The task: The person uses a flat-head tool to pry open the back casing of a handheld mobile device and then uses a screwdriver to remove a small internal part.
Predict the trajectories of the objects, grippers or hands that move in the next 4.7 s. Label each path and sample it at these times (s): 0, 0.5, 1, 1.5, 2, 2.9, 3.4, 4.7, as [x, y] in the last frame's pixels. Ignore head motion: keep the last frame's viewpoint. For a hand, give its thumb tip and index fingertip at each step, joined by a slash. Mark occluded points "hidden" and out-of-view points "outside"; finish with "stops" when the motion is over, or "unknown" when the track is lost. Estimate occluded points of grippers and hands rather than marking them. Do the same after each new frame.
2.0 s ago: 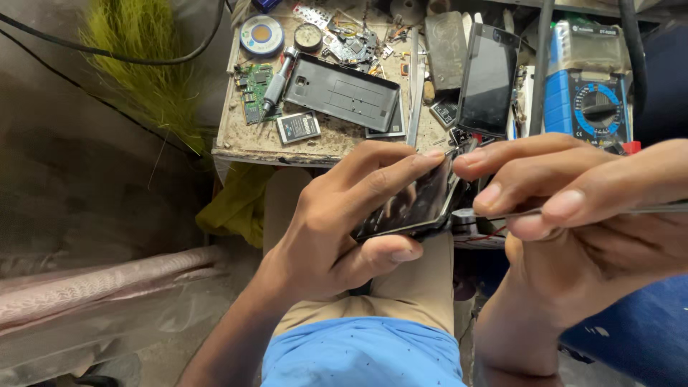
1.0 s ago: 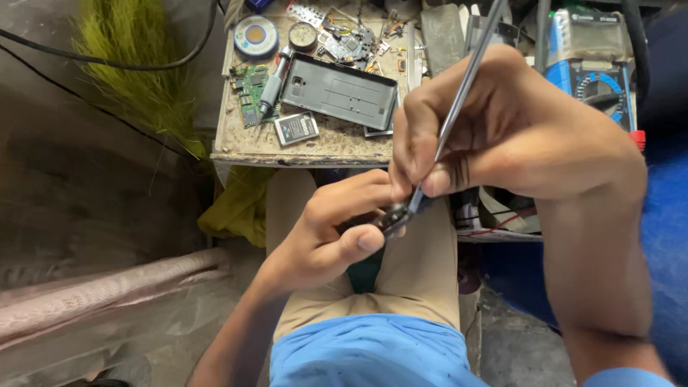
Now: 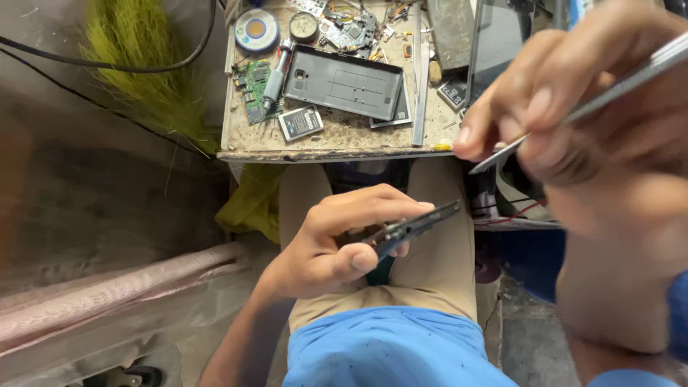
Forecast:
black smartphone body with white label: [409, 228] [403, 239] [400, 248] [396, 250] [396, 215] [362, 246] [362, 251] [363, 243]
flat metal pry tool: [597, 102] [572, 193] [571, 230] [575, 248] [493, 115] [554, 202] [552, 232] [539, 283]
left hand: [371, 257]/[422, 211] [369, 270]/[413, 217] [373, 278]/[423, 220] [372, 274]/[425, 218] [371, 233]/[408, 211] [289, 211]/[405, 259] [300, 214]/[375, 212] [298, 193]/[395, 221]
right hand: [512, 148]/[515, 122] [470, 219]/[475, 211] [496, 209]/[491, 232] [509, 237]/[495, 232] [461, 181]/[443, 171] [476, 203]/[482, 198] [474, 209]/[496, 204] [453, 255]/[480, 249]

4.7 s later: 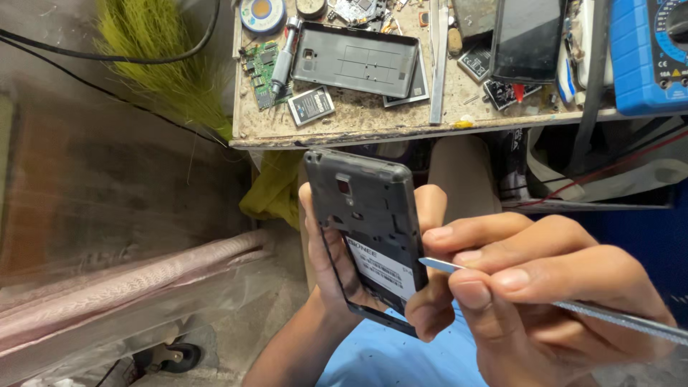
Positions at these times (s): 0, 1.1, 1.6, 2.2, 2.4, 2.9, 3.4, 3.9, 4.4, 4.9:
black smartphone body with white label: [369, 243] [364, 226] [377, 241] [378, 248] [375, 245] [381, 257] [370, 261] [373, 264] [380, 261] [372, 155]
flat metal pry tool: [570, 305] [563, 253] [569, 201] [502, 171] [561, 216] [567, 234] [579, 322] [576, 344] [579, 358] [606, 185]
black phone casing frame: [360, 196] [353, 182] [370, 195] [377, 189] [371, 183] [376, 195] [358, 206] [363, 208] [372, 207] [360, 85]
left hand: [297, 191]/[404, 218] [291, 188]/[400, 194] [306, 188]/[404, 183] [323, 184]/[423, 211] [320, 184]/[434, 222] [323, 194]/[430, 250] [316, 239]/[357, 198] [311, 211]/[417, 255] [303, 202]/[430, 256] [300, 105]/[403, 130]
right hand: [464, 265]/[496, 261] [449, 227]/[471, 260] [463, 241]/[516, 256] [453, 209]/[461, 178] [484, 226]/[492, 209] [522, 244]/[524, 225] [519, 291]/[540, 267] [517, 316]/[547, 312] [500, 294]/[554, 285] [472, 125]/[521, 107]

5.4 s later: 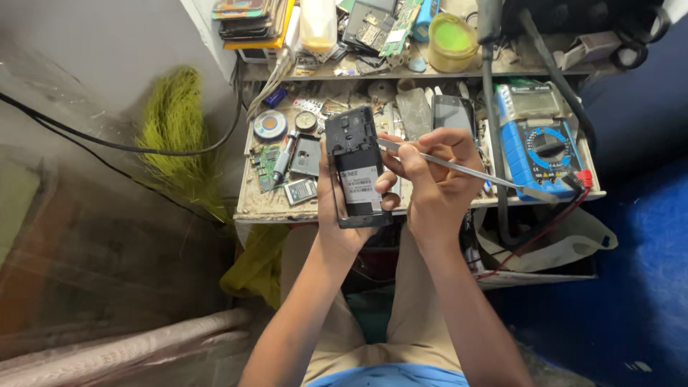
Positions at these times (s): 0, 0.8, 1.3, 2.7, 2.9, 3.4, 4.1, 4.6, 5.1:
black smartphone body with white label: [358, 172] [355, 158] [355, 160] [356, 163] [357, 164] stops
flat metal pry tool: [468, 171] [464, 150] [465, 151] [471, 154] [473, 165] [461, 148] [464, 143] [468, 158] [470, 171]
left hand: [319, 144]/[372, 141] [319, 131]/[370, 123] [321, 136]/[366, 134] [314, 142]/[374, 140] [319, 140]/[375, 135] [319, 142]/[377, 132] [322, 138]/[388, 128] [321, 139]/[380, 128] [320, 139]/[376, 132]
right hand: [408, 145]/[425, 139] [396, 129]/[411, 127] [404, 135]/[410, 126] [391, 136]/[397, 133] [393, 135]/[395, 141] [401, 131]/[410, 147] [411, 129]/[420, 138] [397, 136]/[412, 144] [398, 140]/[412, 149]

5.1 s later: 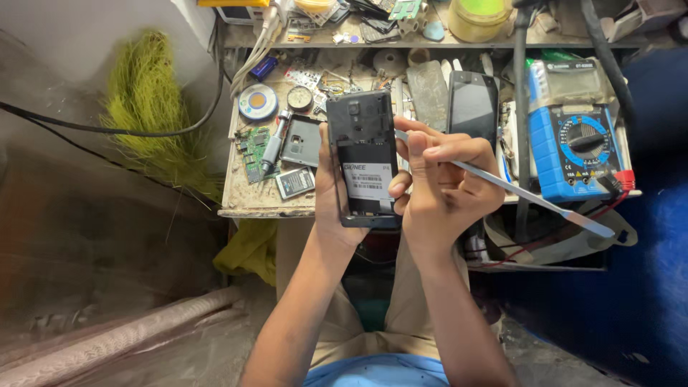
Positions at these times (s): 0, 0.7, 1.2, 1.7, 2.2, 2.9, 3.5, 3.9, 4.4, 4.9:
black smartphone body with white label: [365, 163] [365, 164] [365, 164] [365, 163] [369, 165] [369, 162] [371, 160] [373, 162] [343, 155] [334, 163]
flat metal pry tool: [503, 184] [503, 180] [500, 181] [502, 193] [506, 185] [523, 176] [502, 128] [492, 136] [414, 255] [403, 254]
black phone casing frame: [359, 118] [359, 120] [359, 121] [359, 118] [363, 120] [364, 117] [365, 116] [368, 119] [327, 112] [314, 157]
left hand: [318, 128]/[386, 122] [317, 128]/[389, 127] [316, 129]/[387, 121] [317, 126]/[382, 127] [320, 128]/[391, 124] [320, 126]/[391, 121] [322, 124]/[406, 112] [324, 126]/[408, 121] [291, 128]/[348, 129] [280, 135]/[354, 134]
right hand: [415, 139]/[431, 151] [417, 141]/[432, 150] [416, 141]/[432, 154] [411, 140]/[425, 157] [426, 142]/[440, 156] [419, 133]/[433, 151] [424, 119]/[445, 132] [449, 126]/[452, 114] [366, 227]/[367, 200] [372, 209]/[352, 192]

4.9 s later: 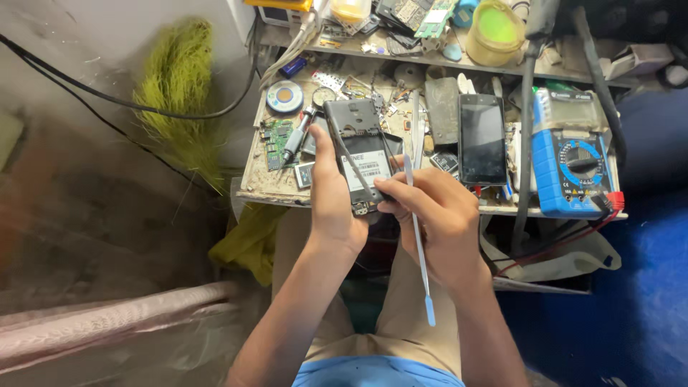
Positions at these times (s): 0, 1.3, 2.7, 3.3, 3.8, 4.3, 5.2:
black smartphone body with white label: [361, 156] [357, 171] [392, 172] [385, 179] stops
flat metal pry tool: [419, 241] [418, 231] [490, 243] [484, 236] [476, 227] [471, 227] [468, 223]
black phone casing frame: [344, 148] [365, 159] [408, 168] [398, 156] [393, 150] [390, 139] [384, 130]
left hand: [313, 126]/[378, 134] [380, 161]/[373, 124] [383, 194]/[427, 147] [410, 168]/[399, 138] [411, 162]/[402, 138] [410, 150]/[404, 134] [402, 141]/[402, 123]
right hand: [392, 200]/[381, 180] [393, 184]/[386, 165] [442, 192]/[425, 174] [425, 187]/[413, 173] [419, 187]/[409, 176] [412, 188]/[402, 179] [411, 184]/[399, 177]

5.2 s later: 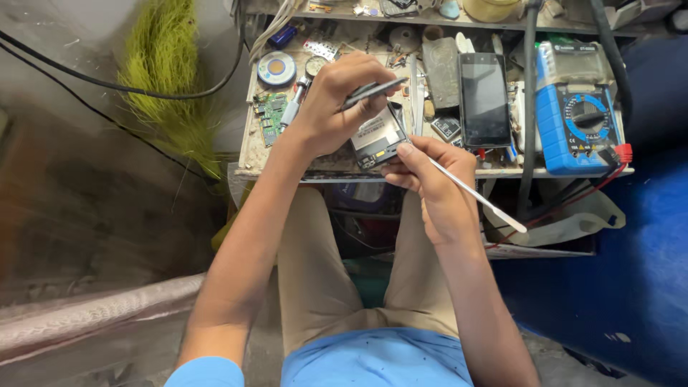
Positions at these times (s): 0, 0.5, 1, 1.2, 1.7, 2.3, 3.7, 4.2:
flat metal pry tool: [462, 184] [495, 163] [443, 167] [443, 172] [438, 176] [434, 196] [452, 192] [461, 172]
black phone casing frame: [372, 92] [371, 96] [363, 100] [363, 105] [359, 112] [373, 119] [380, 114] [392, 137]
left hand: [392, 101]/[391, 85] [394, 117]/[390, 54] [388, 119]/[386, 43] [393, 112]/[393, 71] [379, 128]/[391, 90] [399, 129]/[407, 68] [408, 127]/[401, 76] [402, 135]/[424, 114]
right hand: [403, 148]/[391, 143] [478, 103]/[444, 95] [405, 129]/[408, 118] [405, 135]/[409, 123] [393, 148]/[403, 129] [394, 162]/[408, 145] [404, 155]/[426, 115] [410, 155]/[423, 111]

